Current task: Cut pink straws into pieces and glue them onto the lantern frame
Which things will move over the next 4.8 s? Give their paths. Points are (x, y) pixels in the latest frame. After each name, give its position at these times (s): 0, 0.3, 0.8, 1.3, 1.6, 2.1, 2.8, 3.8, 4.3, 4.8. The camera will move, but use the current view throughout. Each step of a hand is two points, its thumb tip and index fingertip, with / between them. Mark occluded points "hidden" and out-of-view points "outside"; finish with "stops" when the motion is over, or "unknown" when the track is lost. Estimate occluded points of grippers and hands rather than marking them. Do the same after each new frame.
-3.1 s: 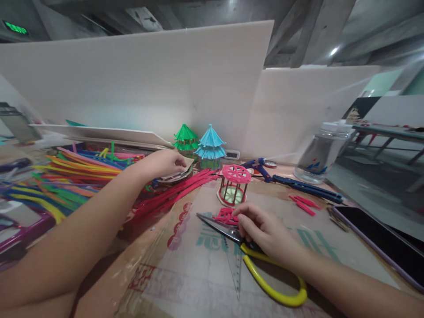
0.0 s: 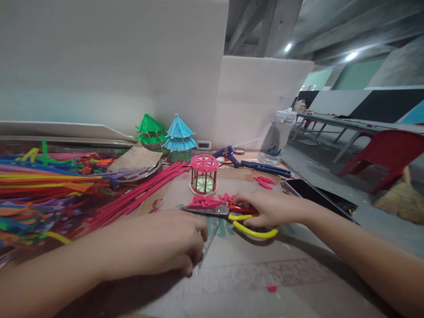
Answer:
scissors with yellow and orange handles: (229, 213) (230, 213) (229, 213) (228, 212) (228, 212) (227, 215) (228, 214) (228, 214) (226, 215) (232, 202)
pink-topped lantern frame: (203, 175) (203, 175) (203, 175) (203, 175) (203, 175) (203, 175) (203, 178) (197, 171) (196, 169) (200, 174)
clear plastic ruler: (205, 247) (197, 254) (184, 264) (170, 275) (168, 214) hidden hidden hidden hidden hidden
right hand: (247, 224)/(236, 209) (248, 223)/(238, 210) (246, 223)/(242, 213) (246, 224)/(239, 211) (245, 222)/(240, 212) (244, 212)/(243, 213) (273, 172)/(271, 174) (274, 174)/(272, 175) (241, 220)/(220, 208) unknown

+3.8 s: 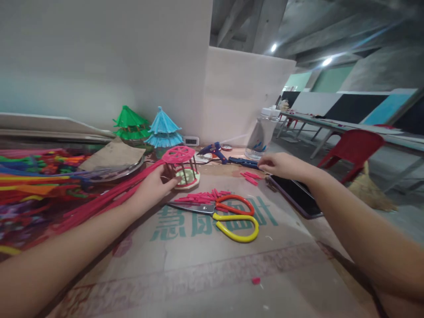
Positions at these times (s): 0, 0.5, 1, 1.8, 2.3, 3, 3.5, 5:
scissors with yellow and orange handles: (215, 210) (212, 211) (218, 198) (228, 178) stops
pink-topped lantern frame: (182, 168) (180, 165) (185, 171) (189, 171) (191, 174) (191, 175) (190, 172) (192, 177)
left hand: (182, 177)/(175, 176) (181, 176)/(175, 167) (181, 177)/(172, 167) (186, 185)/(186, 172) (186, 188)/(185, 178) (186, 186)/(184, 179) (185, 184)/(182, 179) (185, 187)/(182, 183)
right hand: (258, 169)/(257, 171) (227, 216)/(206, 204) unknown

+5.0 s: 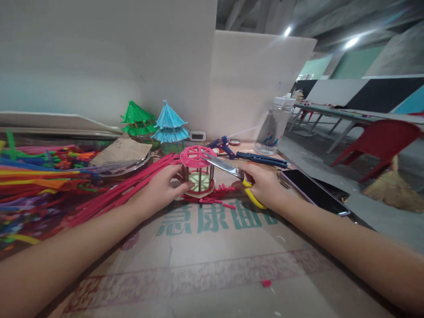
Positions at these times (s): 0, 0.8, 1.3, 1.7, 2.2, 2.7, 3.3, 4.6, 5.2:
left hand: (192, 183)/(189, 179) (192, 179)/(187, 175) (191, 180)/(191, 163) (192, 181)/(192, 167) (192, 184)/(191, 168) (192, 184)/(190, 169) (189, 180)/(189, 166) (191, 182)/(190, 164) (193, 184)/(191, 172)
right hand: (232, 182)/(237, 176) (232, 180)/(234, 168) (232, 180)/(236, 168) (232, 180)/(237, 167) (230, 184)/(235, 172) (235, 181)/(234, 168) (234, 179)/(235, 169) (234, 182)/(235, 169) (233, 179)/(237, 165)

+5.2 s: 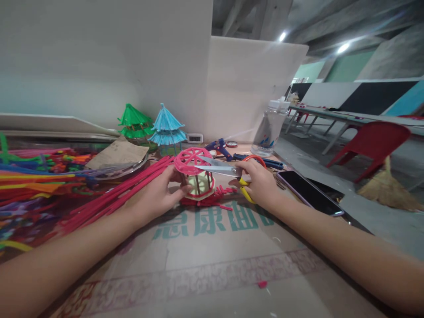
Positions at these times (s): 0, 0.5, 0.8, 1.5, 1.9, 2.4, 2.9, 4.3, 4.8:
pink-topped lantern frame: (196, 174) (194, 173) (191, 168) (191, 170) (196, 172) (192, 167) stops
left hand: (190, 187)/(188, 174) (190, 185)/(187, 174) (187, 181)/(183, 173) (184, 177)/(179, 163) (188, 185)/(189, 177) (189, 183)/(188, 172) (186, 183)/(187, 169) (188, 184)/(189, 169) (185, 183)/(183, 175)

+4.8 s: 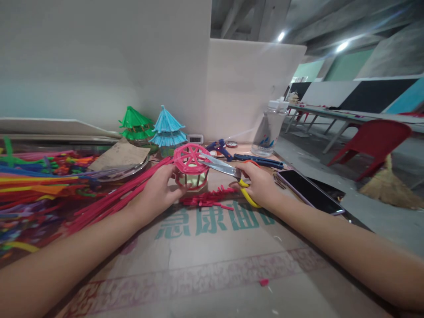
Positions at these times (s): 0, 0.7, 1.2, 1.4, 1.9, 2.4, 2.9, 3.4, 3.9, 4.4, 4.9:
left hand: (186, 183)/(184, 176) (190, 183)/(188, 176) (187, 178)/(178, 168) (187, 177)/(181, 159) (190, 182)/(187, 174) (190, 185)/(190, 173) (189, 188)/(189, 178) (191, 188)/(190, 179) (190, 184)/(187, 173) (190, 178)/(182, 169) (190, 183)/(190, 174)
right hand: (230, 183)/(231, 167) (230, 181)/(235, 171) (230, 180)/(235, 169) (230, 179)/(235, 168) (231, 180)/(236, 169) (228, 186)/(232, 176) (231, 184)/(230, 171) (232, 181)/(235, 173) (230, 178)/(234, 167) stops

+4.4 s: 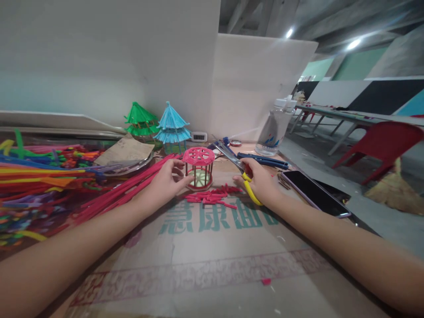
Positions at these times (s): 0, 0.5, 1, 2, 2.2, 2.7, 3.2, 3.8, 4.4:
left hand: (194, 176)/(185, 166) (194, 181)/(193, 171) (196, 182)/(192, 165) (199, 185)/(193, 165) (199, 185)/(193, 166) (195, 179)/(189, 168) (195, 180)/(193, 162) (196, 183)/(193, 166) (196, 184)/(194, 166)

